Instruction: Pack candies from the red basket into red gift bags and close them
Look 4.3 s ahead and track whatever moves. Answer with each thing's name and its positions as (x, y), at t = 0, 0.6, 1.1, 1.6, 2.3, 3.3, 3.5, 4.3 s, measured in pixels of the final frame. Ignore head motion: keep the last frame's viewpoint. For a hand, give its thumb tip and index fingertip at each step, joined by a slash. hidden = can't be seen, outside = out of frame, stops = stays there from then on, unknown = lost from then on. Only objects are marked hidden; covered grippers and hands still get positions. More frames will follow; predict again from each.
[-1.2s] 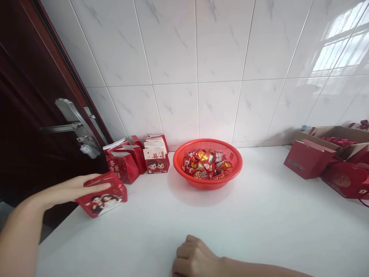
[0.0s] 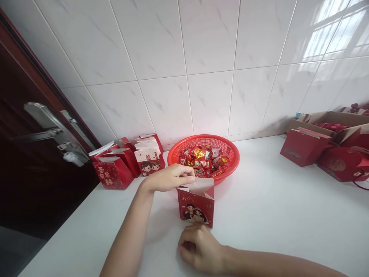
red plastic basket of candies: (204, 159) (204, 159) (204, 159) (204, 159) (201, 162) (199, 167) stops
left hand: (200, 181)/(188, 187) (197, 180)/(183, 189) (196, 188)/(186, 194) (192, 179)/(195, 181) (190, 180)/(196, 183) (181, 182)/(189, 180) (181, 183)/(187, 182) (193, 164)/(192, 160)
right hand: (181, 253)/(179, 256) (183, 261)/(180, 261) (210, 174)/(209, 186) (215, 149)/(216, 156) (210, 171)/(202, 163) (211, 163)/(211, 164) (213, 155)/(214, 157) (207, 157)/(205, 153)

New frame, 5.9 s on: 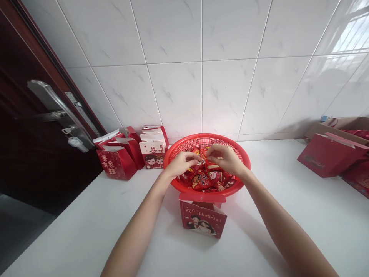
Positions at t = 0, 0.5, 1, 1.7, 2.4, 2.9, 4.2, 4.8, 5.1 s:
orange-red wrapped candy bar: (204, 157) (196, 152) (196, 152) (197, 153) (199, 153) (197, 155) hidden hidden hidden
black and red candy packet: hidden hidden hidden hidden (214, 155) (203, 154) stops
left hand: (200, 162)/(202, 161) (200, 153)/(198, 158) (201, 154)/(197, 159) (201, 155)/(199, 158) (203, 155)/(201, 157) (202, 158)/(199, 148) (202, 160)/(204, 156) stops
right hand: (208, 157)/(208, 158) (211, 172)/(209, 168) (217, 179)/(211, 177) (227, 180)/(223, 174) (210, 151)/(212, 151) (207, 155)/(200, 154) (209, 157)/(198, 152) (201, 159)/(205, 157) (202, 153)/(206, 157)

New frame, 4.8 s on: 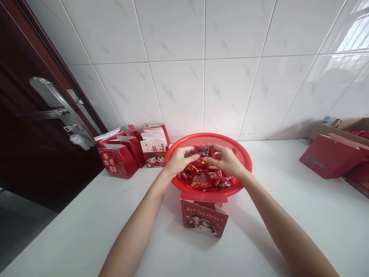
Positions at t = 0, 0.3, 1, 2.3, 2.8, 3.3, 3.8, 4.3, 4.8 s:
black and red candy packet: (204, 152) (203, 152) (204, 152) (190, 138) stops
left hand: (205, 155)/(205, 154) (205, 157)/(204, 155) (204, 156)/(202, 158) (190, 142)/(187, 144) stops

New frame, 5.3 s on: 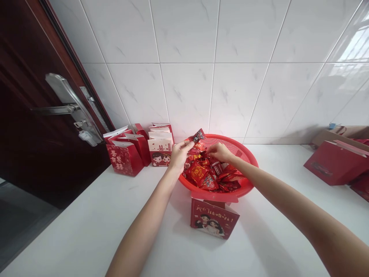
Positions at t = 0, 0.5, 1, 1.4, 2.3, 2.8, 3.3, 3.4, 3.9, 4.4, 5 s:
orange-red wrapped candy bar: hidden hidden hidden hidden (198, 269) outside outside outside outside (208, 233) (208, 223)
black and red candy packet: (198, 137) (198, 138) (199, 138) (201, 134) outside outside outside outside outside (231, 233) (231, 186)
red and gold candy packet: hidden hidden (218, 138) (226, 160) (226, 193) (223, 199) (215, 201) (215, 203) hidden hidden hidden
left hand: (199, 141)/(194, 144) (199, 141)/(195, 145) (200, 142)/(197, 145) (200, 139)/(197, 142) (211, 265)/(199, 265) outside outside/(197, 276) outside/(196, 274) outside/(200, 275) (222, 220)/(208, 224) (220, 209)/(211, 211)
right hand: (209, 155)/(204, 155) (208, 156)/(206, 157) (223, 140)/(226, 135) (233, 152)/(234, 149) (231, 182)/(234, 191) (225, 185)/(237, 199) (221, 192)/(234, 208) (219, 195)/(233, 210) (226, 204)/(232, 219) (229, 204)/(230, 214) (236, 193)/(226, 184)

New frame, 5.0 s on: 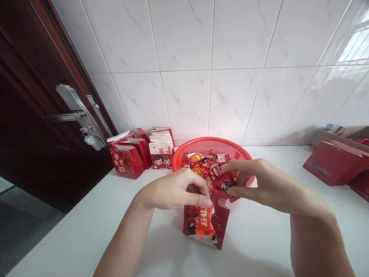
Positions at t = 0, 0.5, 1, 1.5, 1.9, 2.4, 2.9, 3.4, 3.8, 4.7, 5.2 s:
red gift bag with bride and groom picture: (208, 223) (208, 223) (208, 223) (208, 223) (208, 223) (208, 223) (208, 223) (208, 223) (196, 228) (202, 224) (193, 213)
red candy with round white label: hidden hidden (198, 238) (193, 226) (192, 212) (191, 199) (198, 193) (204, 191) (207, 200) hidden hidden
orange-red wrapped candy bar: (204, 220) (194, 247) (180, 256) (181, 235) (199, 202) (205, 195) hidden hidden hidden hidden hidden
black and red candy packet: (226, 185) (222, 202) (208, 199) hidden hidden hidden hidden hidden hidden hidden hidden
left hand: (215, 207)/(207, 209) (211, 236)/(202, 239) (203, 250)/(189, 253) (199, 220)/(187, 226) (210, 189)/(195, 198) (196, 197)/(199, 197) (202, 191)/(206, 193) (201, 187)/(199, 189) (193, 191)/(194, 197) (197, 182)/(193, 195) (195, 170)/(192, 182)
right hand: (230, 191)/(221, 184) (227, 203)/(231, 199) (210, 200)/(217, 195) (211, 200)/(223, 209) (195, 209)/(215, 204) (209, 202)/(222, 200) (201, 189)/(212, 193) (208, 188)/(213, 196) (212, 195)/(224, 199) (217, 201)/(216, 187) (220, 197)/(217, 192)

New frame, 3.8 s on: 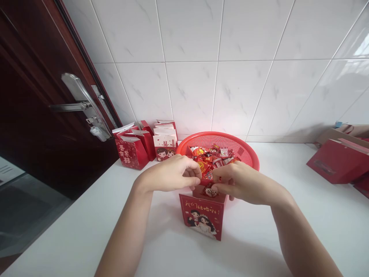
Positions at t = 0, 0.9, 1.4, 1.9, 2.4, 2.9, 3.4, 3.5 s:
red gift bag with bride and groom picture: (202, 215) (207, 211) (199, 200) (214, 194) (216, 187) (218, 184) stops
left hand: (198, 182)/(198, 188) (201, 174)/(197, 186) (200, 162)/(197, 173) (195, 136)/(196, 153) (207, 149)/(209, 150) (206, 146)/(207, 142) stops
right hand: (216, 187)/(228, 191) (221, 192)/(220, 179) (224, 189)/(221, 184) (219, 159)/(229, 166) (230, 150)/(232, 157) (231, 149)/(225, 143) (238, 135)/(222, 146) (238, 133)/(225, 154)

